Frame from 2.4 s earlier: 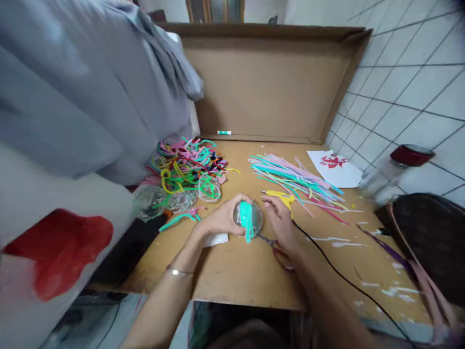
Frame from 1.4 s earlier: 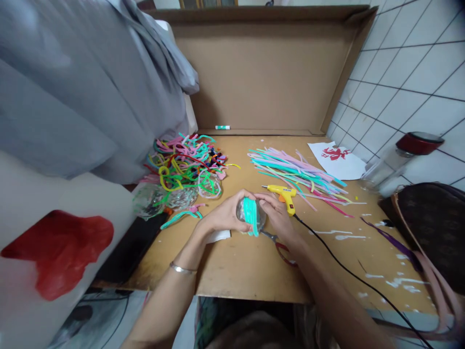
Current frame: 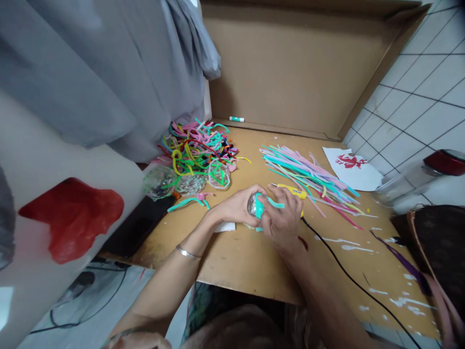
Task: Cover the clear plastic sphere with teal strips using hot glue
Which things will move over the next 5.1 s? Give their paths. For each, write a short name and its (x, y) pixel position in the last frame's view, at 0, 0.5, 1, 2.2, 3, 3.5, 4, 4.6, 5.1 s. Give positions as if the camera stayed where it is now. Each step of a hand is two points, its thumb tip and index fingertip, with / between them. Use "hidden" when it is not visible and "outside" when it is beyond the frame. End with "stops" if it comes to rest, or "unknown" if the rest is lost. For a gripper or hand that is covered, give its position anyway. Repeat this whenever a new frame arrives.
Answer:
left hand: (258, 224)/(265, 198) (260, 222)/(266, 199) (260, 224)/(267, 199) (259, 228)/(262, 197) (258, 226)/(262, 196) (258, 220)/(259, 193) stops
right hand: (266, 212)/(257, 200) (265, 212)/(257, 198) (265, 212)/(255, 205) (276, 202)/(266, 196) (284, 194)/(278, 188) (287, 194)/(302, 197) (290, 199)/(304, 198) (296, 196)/(304, 191) (291, 201)/(296, 194)

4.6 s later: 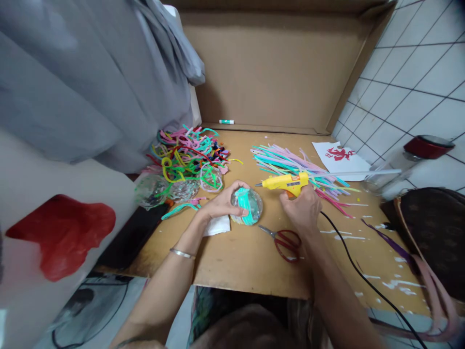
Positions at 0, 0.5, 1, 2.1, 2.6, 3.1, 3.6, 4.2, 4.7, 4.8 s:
yellow hot glue gun: (287, 182) (282, 187) (283, 188) (282, 187) (283, 187) (283, 187) (284, 187) (290, 182) (280, 187) (279, 190)
right hand: (286, 192)/(294, 186) (282, 197)/(286, 190) (283, 196)/(287, 190) (283, 197)/(287, 193) (284, 196)/(289, 191) (284, 197)/(289, 192) (284, 196)/(288, 194) (282, 187)/(286, 188) (283, 197)/(284, 196) (284, 198)/(285, 197)

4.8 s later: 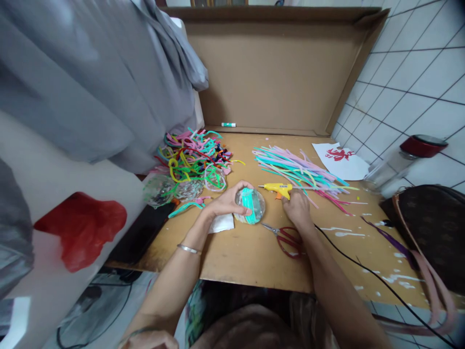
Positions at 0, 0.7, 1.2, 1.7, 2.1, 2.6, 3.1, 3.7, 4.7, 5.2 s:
left hand: (251, 215)/(252, 191) (252, 214)/(253, 191) (252, 213)/(253, 191) (251, 214)/(253, 191) (253, 202)/(253, 190) (252, 190)/(252, 191) (252, 196)/(252, 190) (251, 201)/(253, 187) (254, 195)/(260, 190) (260, 224)/(261, 192)
right hand: (285, 197)/(286, 196) (266, 196)/(258, 196) (266, 204)/(260, 205) (263, 209)/(256, 209) (262, 209)/(255, 210) (261, 209)/(254, 211) (261, 210)/(250, 210) (264, 208)/(256, 209) (266, 204)/(258, 203) (263, 203)/(257, 201)

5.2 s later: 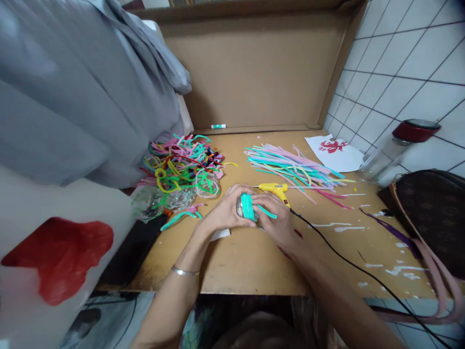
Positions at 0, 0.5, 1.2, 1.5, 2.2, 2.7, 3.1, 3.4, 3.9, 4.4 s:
red-handled scissors: hidden (270, 233) (279, 239) (306, 215) (310, 205) stops
left hand: (255, 228)/(253, 194) (250, 212)/(245, 188) (251, 208)/(244, 186) (251, 207)/(244, 185) (254, 209)/(247, 187) (253, 209)/(246, 188) stops
right hand: (256, 207)/(250, 205) (271, 226)/(270, 226) (283, 246)/(284, 246) (306, 220)/(309, 219) (302, 269)/(249, 254) unknown

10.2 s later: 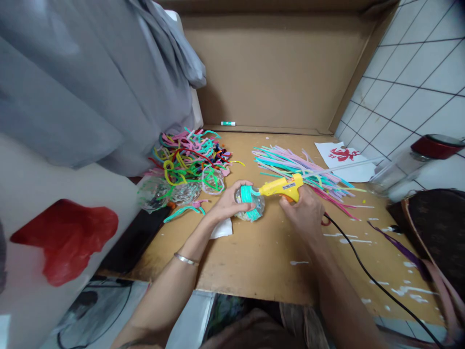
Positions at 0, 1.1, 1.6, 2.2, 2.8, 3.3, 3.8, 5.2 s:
right hand: (286, 196)/(291, 194) (285, 195)/(291, 194) (285, 196)/(291, 193) (285, 197)/(291, 194) (285, 195)/(292, 193) (288, 197)/(289, 193) (290, 196)/(293, 196) (281, 202)/(282, 203)

